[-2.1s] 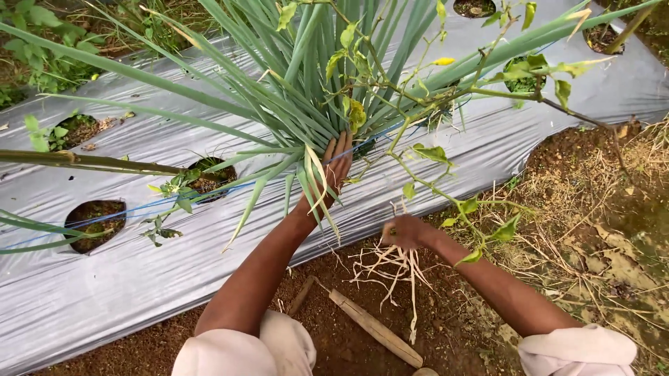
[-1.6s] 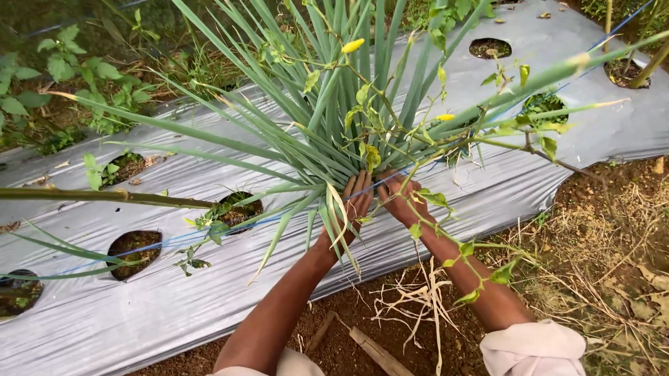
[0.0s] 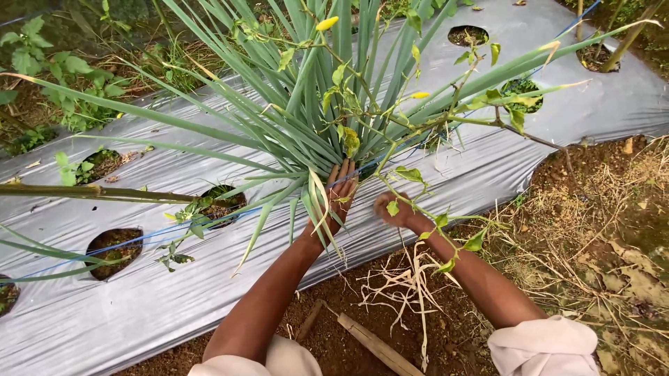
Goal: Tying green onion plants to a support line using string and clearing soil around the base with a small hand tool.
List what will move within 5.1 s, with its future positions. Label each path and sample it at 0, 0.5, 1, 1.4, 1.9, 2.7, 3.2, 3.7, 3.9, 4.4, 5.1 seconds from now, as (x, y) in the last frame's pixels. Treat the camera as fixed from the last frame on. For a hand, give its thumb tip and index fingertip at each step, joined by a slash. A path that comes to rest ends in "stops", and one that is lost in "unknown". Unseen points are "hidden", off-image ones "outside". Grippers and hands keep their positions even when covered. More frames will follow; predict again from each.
small green weed clump: hidden hidden hidden hidden hidden hidden (376, 196) (409, 319) stops
left hand: (332, 182)/(340, 163) (353, 186)/(358, 171) (330, 184)/(345, 167) (325, 185)/(338, 166) (323, 185)/(334, 164) (357, 189)/(364, 170) (355, 192)/(361, 178) (355, 191)/(366, 176) (356, 191)/(364, 178) (361, 191)/(369, 175) (322, 191)/(346, 178)
right hand: (378, 198)/(370, 205) (376, 166)/(381, 162) (384, 184)/(388, 190) (381, 204)/(379, 199) (384, 241)/(390, 227) (370, 182)/(375, 187) (378, 202)/(383, 202) (396, 227)/(396, 226) (375, 201)/(375, 197) (365, 191)/(364, 190) (366, 190)/(365, 185)

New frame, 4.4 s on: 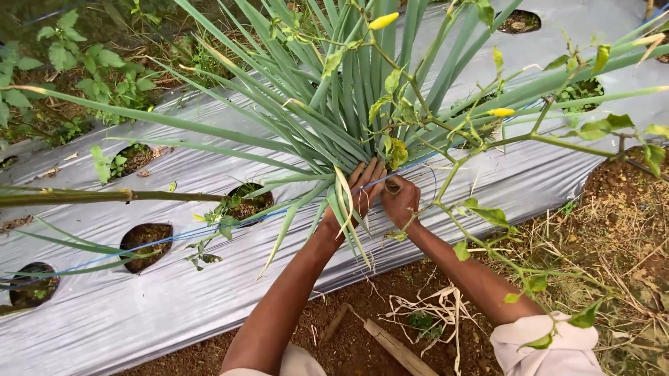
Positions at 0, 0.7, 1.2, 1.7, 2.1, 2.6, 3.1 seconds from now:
left hand: (379, 186)/(388, 169) (338, 184)/(364, 171) (333, 187)/(357, 174) (337, 188)/(358, 174) (344, 188)/(362, 173) (350, 191)/(367, 177) (366, 201)/(376, 190)
right hand: (384, 185)/(383, 184) (385, 184)/(384, 179) (381, 180)/(381, 177) (392, 191)/(394, 189) (387, 188)/(389, 187) (379, 191)/(382, 196) (401, 193)/(409, 195)

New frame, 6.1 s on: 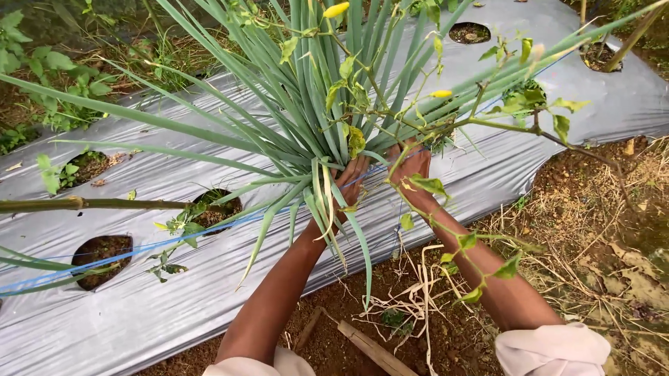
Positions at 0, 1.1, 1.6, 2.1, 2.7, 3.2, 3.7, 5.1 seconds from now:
withered onion leaf strip: hidden hidden (382, 162) (385, 182) hidden hidden hidden hidden
left hand: (359, 176)/(368, 159) (337, 170)/(357, 155) (338, 166)/(357, 154) (338, 164)/(356, 155) (349, 179)/(361, 168) (337, 169)/(353, 155) (338, 164)/(355, 153) (356, 173)/(365, 154)
right hand: (427, 152)/(408, 140) (377, 154)/(378, 146) (378, 159)/(377, 159) (388, 222)/(388, 225) (366, 163)/(369, 159) (372, 163)/(375, 170) (368, 186)/(371, 189) (381, 159)/(385, 165)

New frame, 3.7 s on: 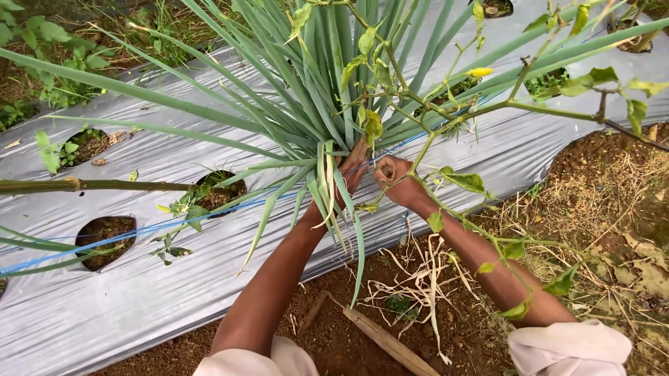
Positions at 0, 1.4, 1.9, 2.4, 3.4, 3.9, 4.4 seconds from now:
left hand: (344, 149)/(362, 137) (364, 160)/(374, 140) (371, 168)/(373, 149) (354, 167)/(371, 153) (364, 157)/(371, 138) (366, 160)/(378, 144) (355, 159)/(372, 151)
right hand: (375, 174)/(378, 176) (390, 145)/(394, 151) (415, 158)/(415, 151) (396, 156)/(391, 160) (378, 168)/(387, 157) (375, 167)/(381, 167) (372, 205)/(375, 203)

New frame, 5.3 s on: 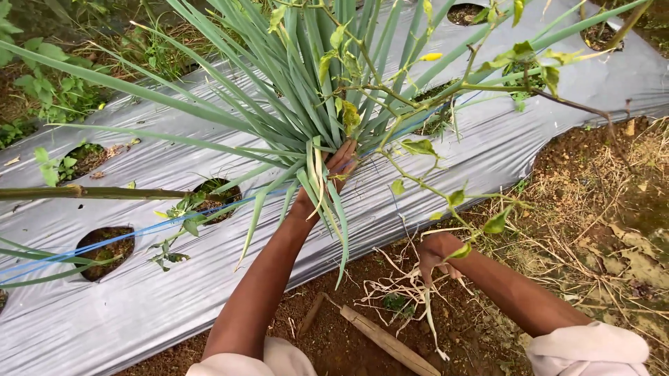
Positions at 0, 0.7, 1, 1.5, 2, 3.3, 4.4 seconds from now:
left hand: (317, 157)/(337, 139) (361, 175)/(364, 163) (351, 183)/(359, 168) (349, 174)/(353, 162) (343, 173)/(345, 159) (329, 161)/(340, 148) (366, 168)/(378, 152)
right hand: (417, 268)/(411, 243) (402, 156)/(392, 148) (368, 158)/(362, 147) (384, 166)/(380, 159) (396, 172)/(398, 185) (397, 154)/(391, 151) (378, 154)/(389, 167)

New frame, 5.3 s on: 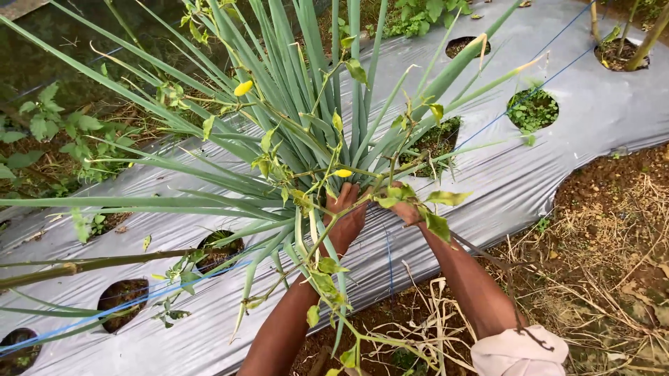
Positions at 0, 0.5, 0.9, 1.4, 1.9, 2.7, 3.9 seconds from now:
left hand: (362, 204)/(368, 196) (362, 204)/(365, 201) (358, 201)/(373, 185) (355, 197)/(363, 193) (358, 197)/(354, 194) (362, 197)/(352, 194) (338, 309)/(336, 316)
right hand: (389, 200)/(382, 185) (394, 189)/(388, 190) (384, 196)/(393, 201) (392, 173)/(387, 174) (375, 197)/(373, 184) (383, 186)/(388, 193) (386, 320)/(394, 322)

